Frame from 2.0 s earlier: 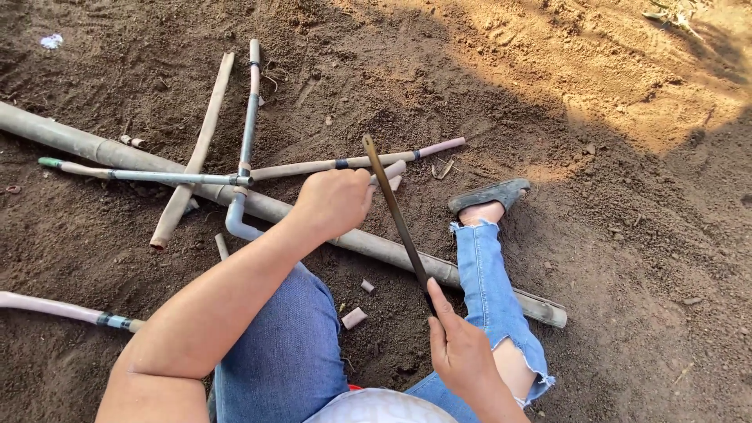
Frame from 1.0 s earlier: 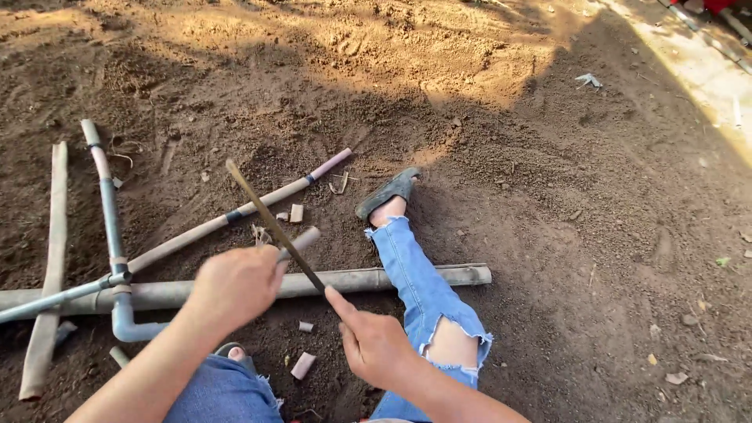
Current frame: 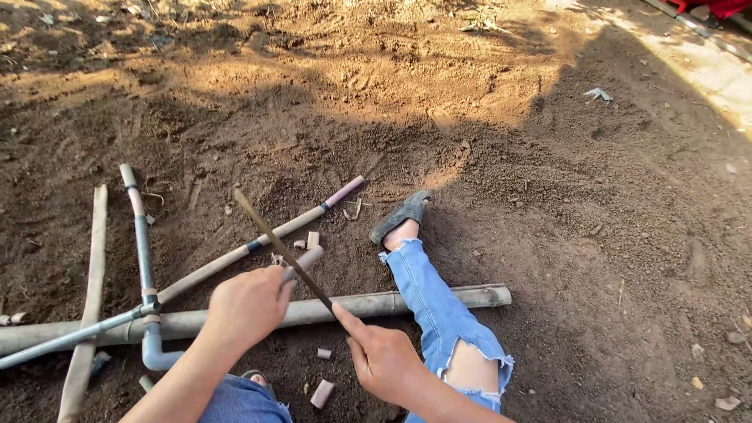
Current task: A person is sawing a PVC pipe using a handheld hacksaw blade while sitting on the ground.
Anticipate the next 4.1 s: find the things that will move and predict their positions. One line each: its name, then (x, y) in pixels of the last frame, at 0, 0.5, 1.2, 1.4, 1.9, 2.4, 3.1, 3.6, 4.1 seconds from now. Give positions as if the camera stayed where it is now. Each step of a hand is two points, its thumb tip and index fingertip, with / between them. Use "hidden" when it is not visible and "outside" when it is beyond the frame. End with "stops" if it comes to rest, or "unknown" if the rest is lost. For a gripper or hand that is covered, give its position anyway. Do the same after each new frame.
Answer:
hacksaw blade with black taped handle: (287, 255) (282, 264) (285, 258) (298, 249) (295, 251) (354, 239) (322, 269) (319, 268) (316, 265)
short grey PVC pipe piece: (298, 264) (274, 251) (275, 245) (314, 267) (307, 264) (284, 236) (278, 227) (282, 236) (294, 242)
left hand: (285, 283)/(272, 288) (264, 271)/(247, 277) (266, 260)/(252, 267) (301, 283)/(290, 287) (298, 281)/(318, 243) (274, 248)/(278, 261) (273, 252)/(266, 239) (273, 252)/(260, 252) (287, 258)/(274, 265)
right hand: (355, 344)/(337, 305) (354, 352)/(336, 314) (355, 349)/(340, 309) (353, 335)/(339, 294) (356, 340)/(340, 300) (378, 341)/(387, 286) (388, 350)/(373, 327) (383, 339)/(364, 326) (374, 336)/(355, 327)

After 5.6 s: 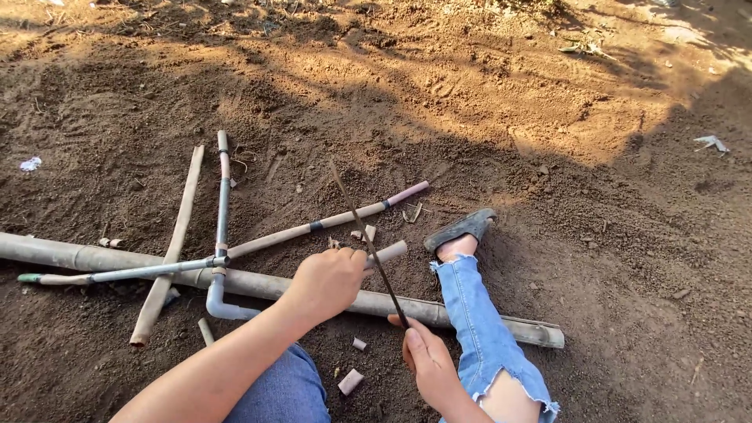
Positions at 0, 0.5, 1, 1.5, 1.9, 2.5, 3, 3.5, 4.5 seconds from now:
hacksaw blade with black taped handle: (369, 244) (365, 245) (364, 252) (367, 251) (369, 251) (370, 253) (380, 259) (374, 250) (368, 254)
short grey PVC pipe piece: (380, 256) (372, 250) (354, 228) (372, 247) (368, 238) (366, 240) (371, 247) (385, 276) (371, 257)
left hand: (367, 269)/(351, 267) (359, 262)/(345, 260) (343, 241)/(332, 243) (355, 258)/(342, 258) (358, 257)/(344, 253) (358, 257)/(347, 247) (365, 261)/(348, 261) (378, 284)/(360, 282) (363, 271)/(350, 268)

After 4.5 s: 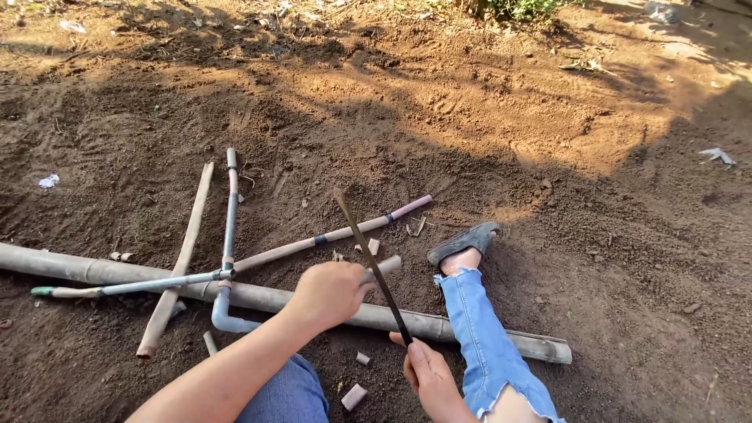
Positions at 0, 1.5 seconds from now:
hacksaw blade with black taped handle: (374, 267) (442, 276)
short grey PVC pipe piece: (376, 270) (346, 259)
left hand: (369, 283)/(355, 281) (340, 271)/(328, 266)
right hand: (413, 343)/(392, 336) (458, 348)/(432, 342)

